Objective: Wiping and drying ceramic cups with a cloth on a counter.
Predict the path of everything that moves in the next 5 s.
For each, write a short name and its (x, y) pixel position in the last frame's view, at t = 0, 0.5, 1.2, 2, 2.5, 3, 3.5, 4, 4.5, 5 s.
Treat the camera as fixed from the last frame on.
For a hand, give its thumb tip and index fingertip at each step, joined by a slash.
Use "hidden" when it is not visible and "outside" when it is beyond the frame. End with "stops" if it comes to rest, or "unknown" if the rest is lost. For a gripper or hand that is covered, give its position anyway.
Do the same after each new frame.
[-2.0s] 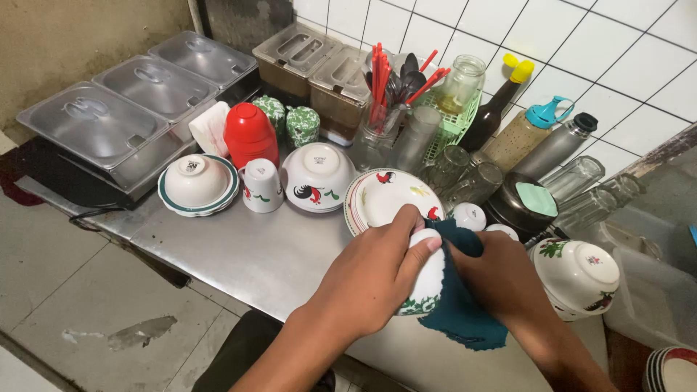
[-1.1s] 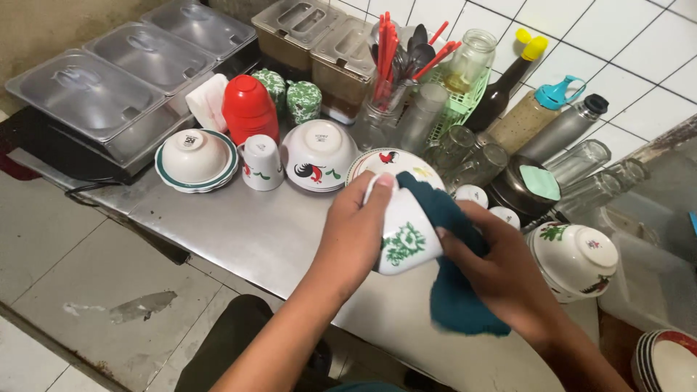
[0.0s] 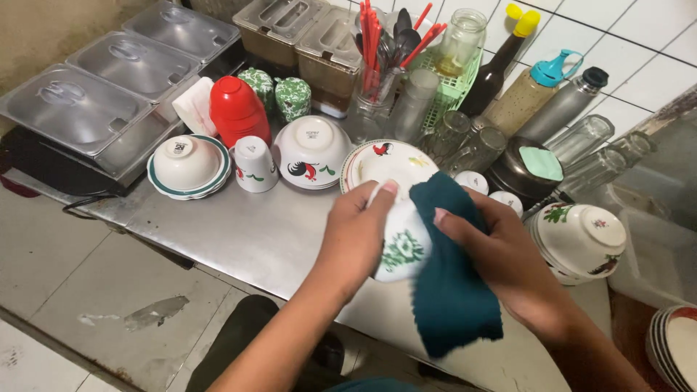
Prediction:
white cup with green floral print: (402, 237) (396, 229) (395, 214) (427, 254) (411, 253) (407, 266) (380, 255) (317, 244) (291, 217) (304, 205)
dark teal cloth: (450, 272) (449, 266) (467, 252) (457, 313) (490, 304) (468, 290) (470, 297) (462, 303) (458, 292) (465, 298)
left hand: (392, 184)/(402, 206) (400, 175)/(400, 199) (385, 158)/(401, 177) (445, 200)/(435, 216) (420, 201)/(406, 218) (422, 211)/(414, 225) (378, 202)/(375, 215) (300, 211)/(321, 220) (301, 196)/(290, 198) (318, 197)/(280, 178)
right hand: (441, 218)/(429, 216) (442, 258)/(424, 232) (496, 223)/(465, 201) (430, 269)/(429, 237) (478, 280)/(472, 253) (439, 284)/(445, 254) (465, 295)/(466, 268) (473, 308)/(488, 289) (442, 344)/(480, 300) (437, 339)/(478, 301)

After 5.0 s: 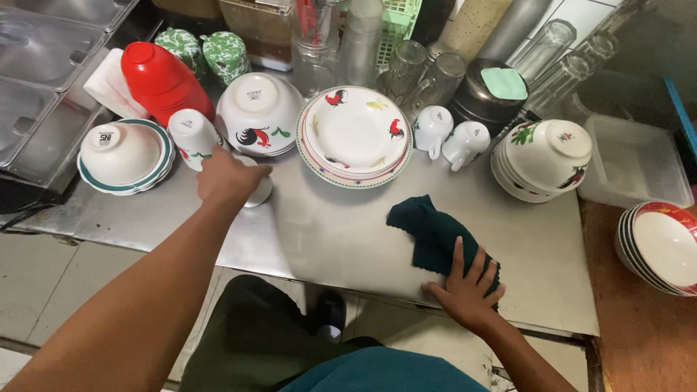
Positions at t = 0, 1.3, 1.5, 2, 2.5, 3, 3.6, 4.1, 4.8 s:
dark teal cloth: (438, 236) (438, 236) (438, 236) (438, 236) (438, 236) (423, 226) (472, 213) (436, 261) (401, 246)
white cup with green floral print: (432, 128) (432, 128) (444, 137) (443, 139) (462, 115) (364, 156) (354, 165) (371, 188) (351, 207)
left hand: (270, 172)/(223, 158) (422, 129)/(420, 108) (434, 149)/(454, 117) (433, 151)/(452, 117) (463, 137)/(454, 89) (329, 132)/(383, 148) (327, 128)/(362, 153) (379, 150)/(378, 173) (346, 169)/(365, 198)
right hand: (423, 287)/(458, 242) (449, 304)/(505, 265) (447, 307)/(502, 264) (451, 306)/(504, 265) (454, 305)/(508, 263) (420, 256)/(435, 204) (461, 173)/(462, 142) (390, 218)/(383, 209) (386, 222)/(376, 199)

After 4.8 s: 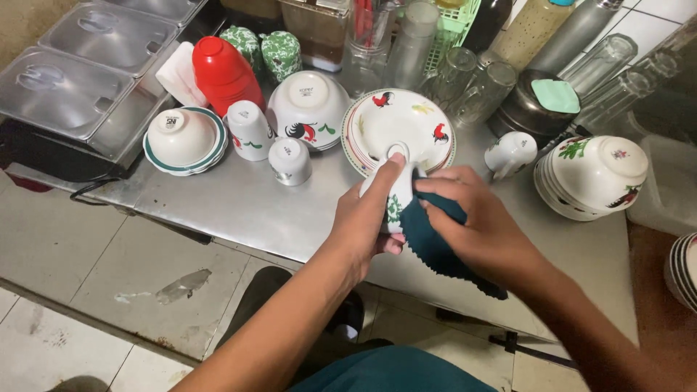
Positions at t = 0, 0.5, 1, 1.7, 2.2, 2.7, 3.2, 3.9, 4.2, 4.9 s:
dark teal cloth: (438, 237) (444, 225) (440, 240) (431, 209) (454, 212) (418, 239) (420, 202) (413, 201) (407, 216) (412, 226)
white cup with green floral print: (394, 193) (382, 187) (405, 187) (381, 193) (382, 186) (378, 185) (377, 165) (384, 157) (386, 145) (409, 135)
left hand: (396, 153)/(408, 185) (385, 149)/(400, 187) (423, 151)/(407, 184) (383, 147)/(389, 191) (398, 162)/(380, 173) (389, 150)/(377, 168) (356, 103)/(398, 126) (401, 116)/(411, 129) (402, 112)/(401, 114) (403, 93)/(412, 121)
right hand: (428, 211)/(419, 188) (446, 203)/(439, 169) (433, 205)/(426, 188) (428, 223)/(407, 174) (427, 196)/(411, 195) (408, 205)/(401, 209) (405, 177)/(398, 156) (411, 188)/(412, 145) (399, 178)/(393, 173) (403, 185)/(403, 155)

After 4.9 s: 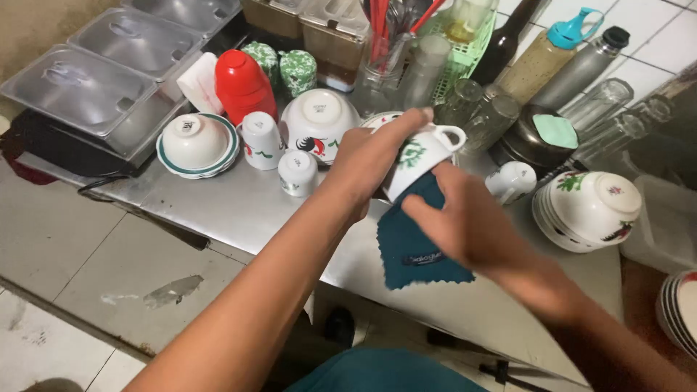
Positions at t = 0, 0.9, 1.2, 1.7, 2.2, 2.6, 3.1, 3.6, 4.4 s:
dark teal cloth: (416, 242) (450, 228) (437, 238) (444, 229) (412, 248) (433, 232) (501, 230) (505, 160) (453, 162)
white cup with green floral print: (419, 156) (419, 157) (428, 155) (409, 162) (412, 165) (426, 155) (417, 162) (400, 154) (405, 181)
left hand: (417, 117)/(420, 143) (433, 123)/(429, 133) (413, 114)/(417, 144) (418, 127)/(417, 120) (418, 109)/(423, 134) (419, 111)/(429, 143) (417, 138)/(425, 140) (359, 113)/(405, 121) (403, 163)/(415, 147)
right hand: (411, 201)/(412, 173) (449, 182)/(417, 185) (436, 200)/(415, 180) (418, 209)/(400, 200) (404, 223)/(405, 188) (426, 216)/(407, 201) (490, 173)/(449, 199) (530, 160)/(488, 145) (464, 157)/(465, 152)

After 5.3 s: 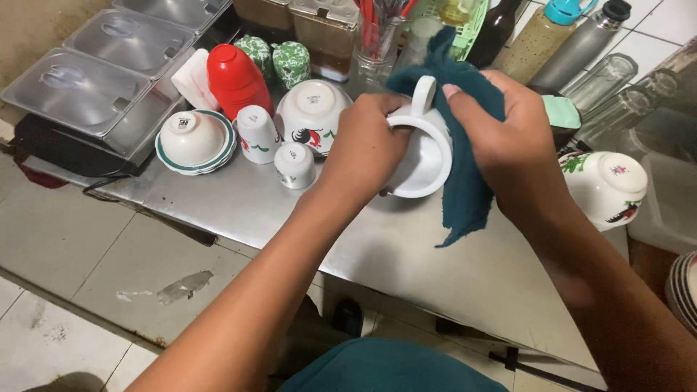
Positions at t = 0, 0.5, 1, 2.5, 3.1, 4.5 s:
dark teal cloth: (463, 142) (442, 123) (427, 142) (437, 205) (435, 184) (400, 156)
white cup with green floral print: (416, 150) (415, 190) (389, 212) (365, 213) (384, 168) (364, 129)
left hand: (410, 127)/(412, 109) (420, 172)/(422, 158) (400, 204)/(408, 200) (379, 206)/(377, 210) (384, 165)/(393, 177) (375, 119)/(389, 126)
right hand: (451, 92)/(444, 102) (423, 129)/(416, 108) (413, 155)/(401, 103) (418, 172)/(394, 154) (425, 122)/(414, 107) (407, 128)/(412, 70)

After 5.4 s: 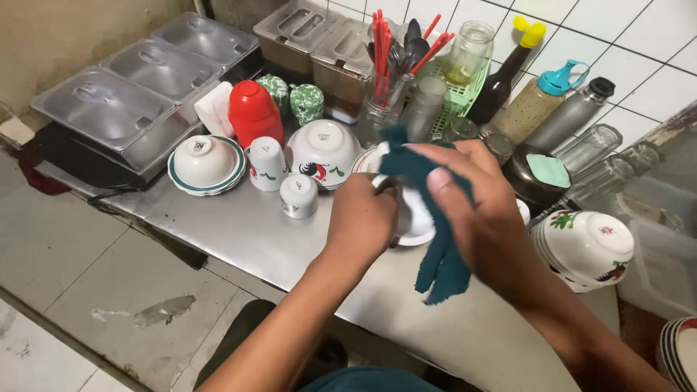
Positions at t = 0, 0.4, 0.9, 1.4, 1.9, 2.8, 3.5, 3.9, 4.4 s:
dark teal cloth: (436, 218) (453, 222) (437, 206) (422, 205) (443, 225) (466, 246) (439, 208) (421, 194) (383, 167)
white cup with green floral print: (412, 212) (420, 198) (406, 186) (392, 183) (420, 182) (426, 219) (407, 197) (401, 192) (362, 160)
left hand: (398, 183)/(393, 191) (401, 178)/(400, 177) (397, 175)/(405, 184) (397, 178)/(405, 187) (403, 177)/(420, 191) (407, 200)/(394, 190) (380, 178)/(370, 176) (381, 173)/(374, 182) (367, 166)/(376, 182)
right hand: (437, 178)/(416, 154) (464, 157)/(435, 148) (460, 152)/(436, 134) (444, 172)/(433, 135) (432, 187)/(439, 141) (460, 169)/(424, 172) (448, 161)/(419, 135) (428, 151)/(408, 130) (392, 122)/(385, 99)

